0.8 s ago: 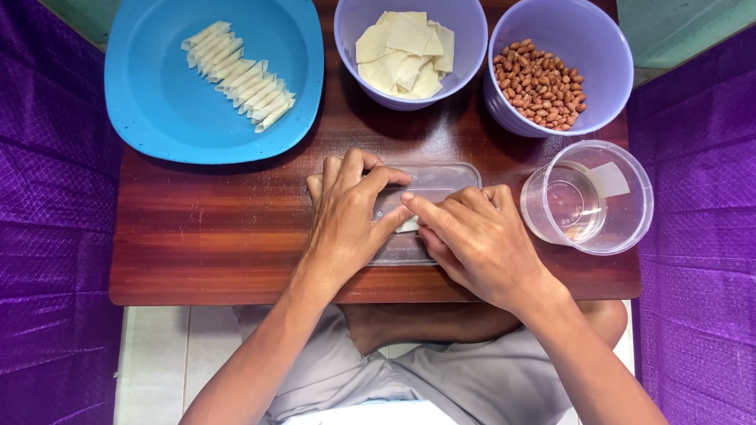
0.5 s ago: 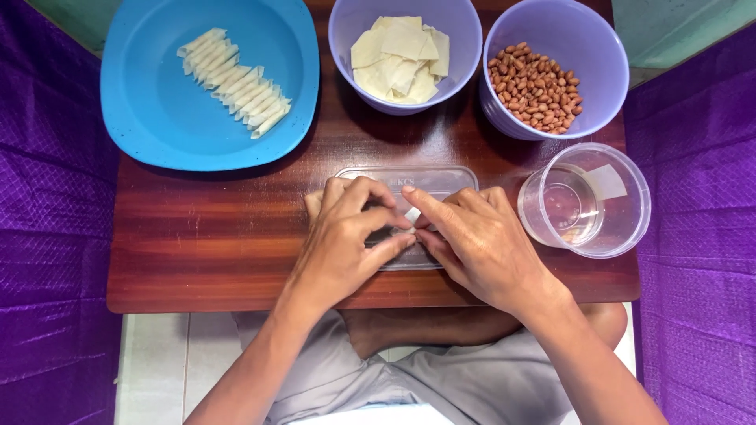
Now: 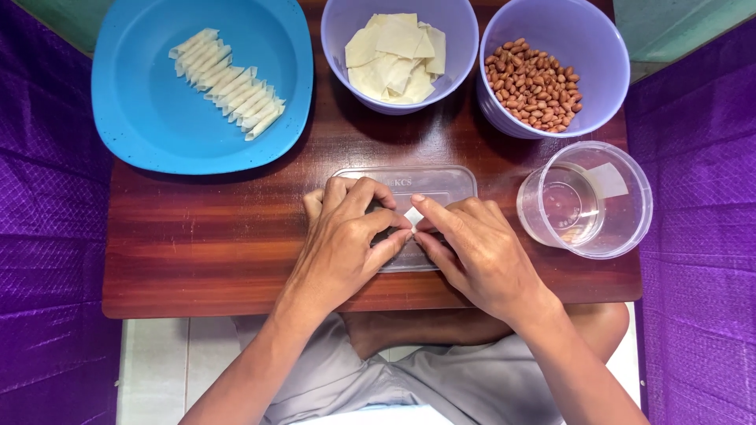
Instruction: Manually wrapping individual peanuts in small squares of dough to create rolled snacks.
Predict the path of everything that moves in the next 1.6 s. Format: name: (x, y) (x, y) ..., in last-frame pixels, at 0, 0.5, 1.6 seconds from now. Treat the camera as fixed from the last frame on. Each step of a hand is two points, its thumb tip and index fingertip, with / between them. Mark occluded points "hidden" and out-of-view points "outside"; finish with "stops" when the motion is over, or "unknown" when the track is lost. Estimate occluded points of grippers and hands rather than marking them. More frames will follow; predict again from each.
left hand: (410, 236)/(399, 232) (410, 239)/(403, 231) (403, 228)/(400, 216)

